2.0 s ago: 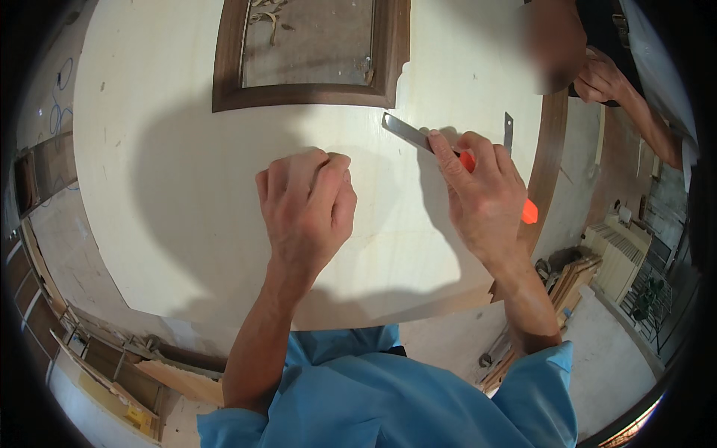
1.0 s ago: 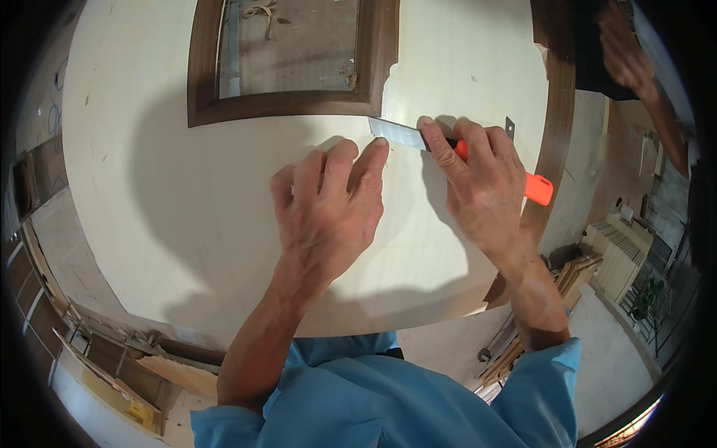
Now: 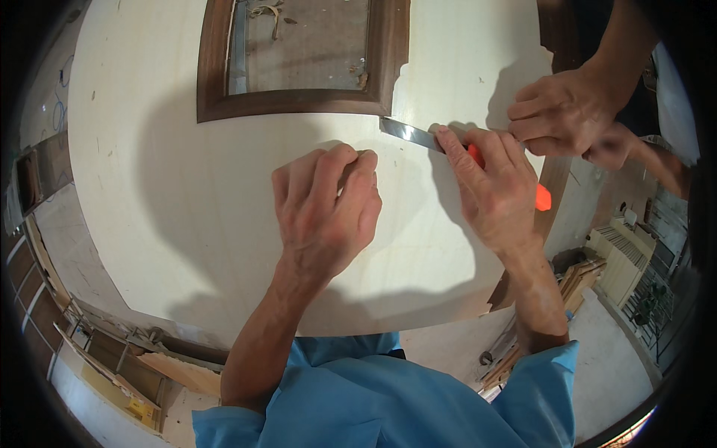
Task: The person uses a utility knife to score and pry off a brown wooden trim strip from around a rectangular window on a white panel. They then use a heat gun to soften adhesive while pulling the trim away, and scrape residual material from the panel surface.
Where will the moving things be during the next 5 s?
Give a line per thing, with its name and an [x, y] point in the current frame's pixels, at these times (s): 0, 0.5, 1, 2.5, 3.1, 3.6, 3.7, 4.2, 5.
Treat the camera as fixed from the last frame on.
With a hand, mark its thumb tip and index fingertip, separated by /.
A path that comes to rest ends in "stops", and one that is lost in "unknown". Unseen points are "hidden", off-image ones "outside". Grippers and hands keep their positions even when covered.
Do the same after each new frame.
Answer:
orange utility knife: [468, 152] [467, 153] [470, 166] [305, 316] [475, 326] [509, 303] [508, 306] [532, 289] [364, 284]
left hand: [359, 182]/[369, 160] [360, 177]/[370, 157] [350, 165]/[351, 131] [318, 375]/[310, 362] unknown
right hand: [466, 165]/[442, 128] [463, 162]/[445, 132] [476, 185]/[468, 162] [329, 350]/[325, 334] [475, 337]/[477, 328] [508, 308]/[503, 301] [506, 309]/[502, 302] [531, 287]/[528, 280] [465, 286]/[447, 272]

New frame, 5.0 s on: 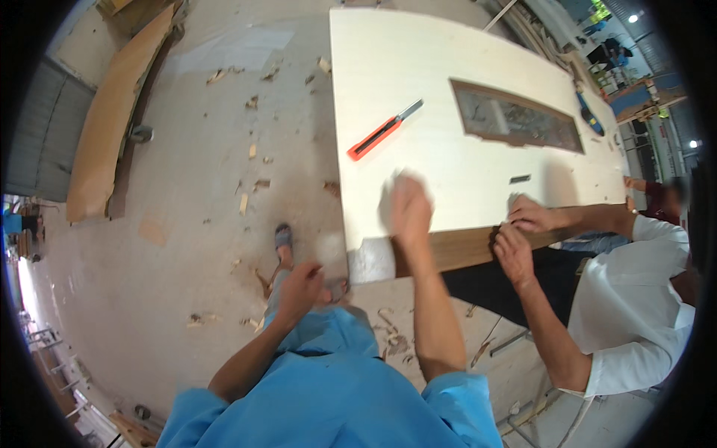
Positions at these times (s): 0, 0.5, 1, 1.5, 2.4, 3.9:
orange utility knife: [383, 131] [383, 131] [383, 131] [383, 131] [353, 32] outside
left hand: [318, 275]/[317, 267] [249, 153]/[252, 155] outside [254, 54]/[250, 59] [446, 7]/[449, 12] [411, 51]/[404, 52]
right hand: [393, 193]/[398, 180] [357, 249]/[364, 237] [330, 100]/[356, 91] [368, 20]/[389, 22] [350, 45]/[352, 51] [344, 11]/[340, 16]

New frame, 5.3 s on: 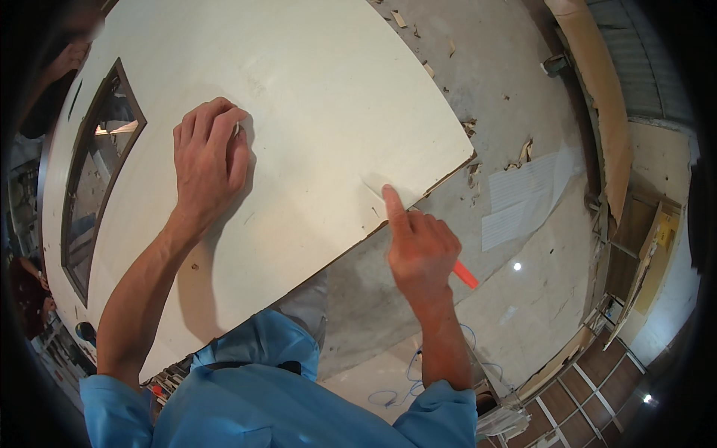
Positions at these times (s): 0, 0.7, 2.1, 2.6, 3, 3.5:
orange utility knife: [426, 235] [437, 226] [474, 222] [487, 194] [490, 196] [527, 176]
right hand: [413, 216]/[397, 181] [425, 205]/[411, 165] [456, 199]/[443, 155] [461, 178]/[451, 138] [460, 180]/[451, 137] [492, 160]/[485, 117]

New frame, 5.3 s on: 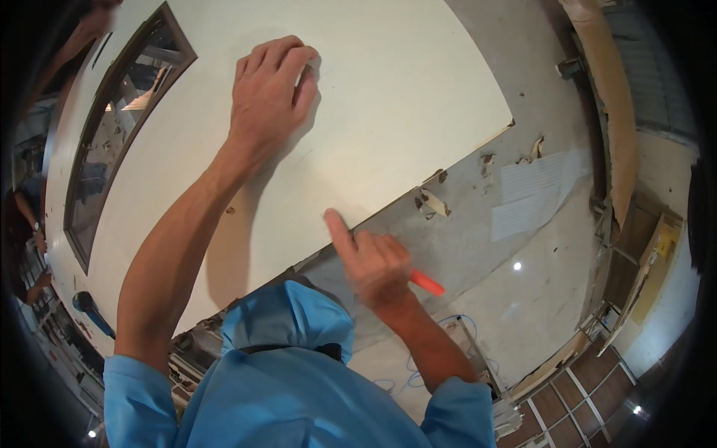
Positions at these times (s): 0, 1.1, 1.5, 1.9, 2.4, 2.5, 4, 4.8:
orange utility knife: [390, 260] [340, 275] [480, 196] [406, 235] [434, 224] [429, 223] [534, 153] [491, 188]
left hand: [300, 81]/[308, 60] [221, 154]/[218, 135] [217, 157]/[216, 136] [218, 158]/[215, 136] [217, 160]/[214, 136] [217, 161]/[214, 136] [203, 170]/[203, 146] [212, 166]/[210, 141]
right hand: [379, 234]/[354, 196] [324, 251]/[300, 217] [463, 155]/[457, 115] [400, 208]/[374, 170] [422, 195]/[403, 155] [418, 200]/[395, 159] [512, 122]/[509, 90] [461, 168]/[455, 119]

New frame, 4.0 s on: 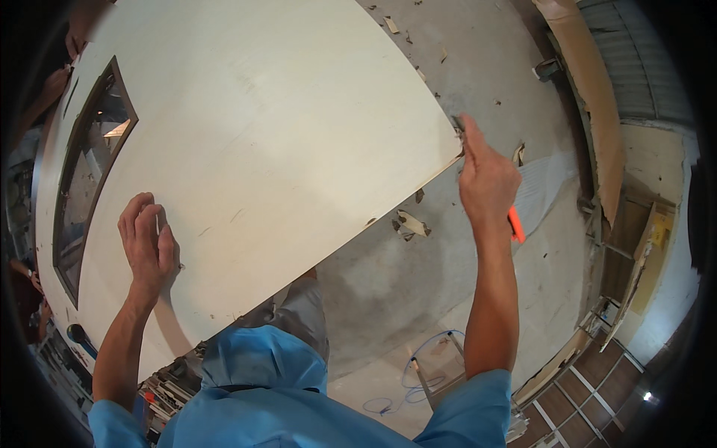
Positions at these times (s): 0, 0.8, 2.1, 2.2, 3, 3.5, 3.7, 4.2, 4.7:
orange utility knife: [495, 188] [439, 240] [216, 369] [227, 370] [259, 352] [240, 353] [222, 369] [213, 370] [207, 374]
left hand: [160, 230]/[157, 208] [167, 227]/[161, 205] [125, 336]/[116, 327] [115, 323]/[105, 314] [106, 277]/[97, 263] [106, 278]/[97, 264] [107, 278]/[98, 265] stops
right hand: [469, 155]/[463, 120] [407, 217]/[393, 166] [206, 351]/[183, 329] [217, 344]/[188, 322] [242, 324]/[214, 304] [228, 326]/[199, 308] [215, 344]/[186, 328] [206, 351]/[182, 334] [202, 354]/[177, 337]

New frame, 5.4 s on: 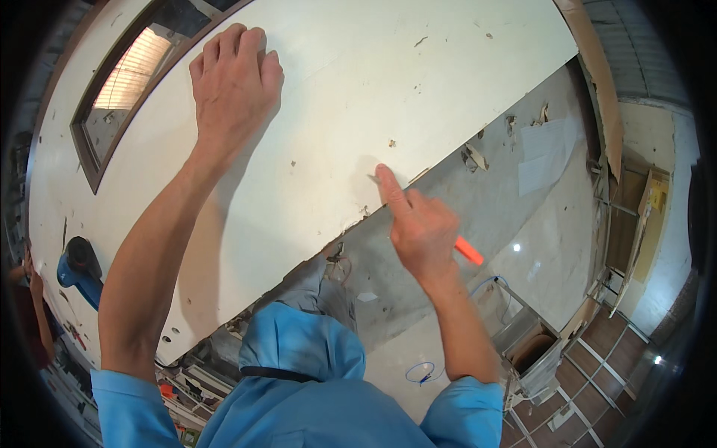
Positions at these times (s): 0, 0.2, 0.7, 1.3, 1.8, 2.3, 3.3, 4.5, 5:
orange utility knife: [430, 222] [480, 180] [484, 182] [462, 200] [427, 224] [408, 240] [309, 307] [269, 333] [264, 337]
left hand: [267, 57]/[259, 35] [267, 59]/[260, 36] [266, 59]/[258, 37] [266, 59]/[257, 37] [271, 56]/[261, 36] [273, 52]/[265, 31] [237, 137]/[234, 96] [239, 136]/[234, 99] [238, 135]/[232, 103]
right hand: [412, 200]/[391, 158] [451, 158]/[440, 116] [450, 160]/[442, 116] [432, 179]/[423, 136] [389, 205]/[380, 160] [381, 217]/[365, 173] [288, 288]/[257, 259] [251, 313]/[224, 288] [245, 320]/[219, 295]

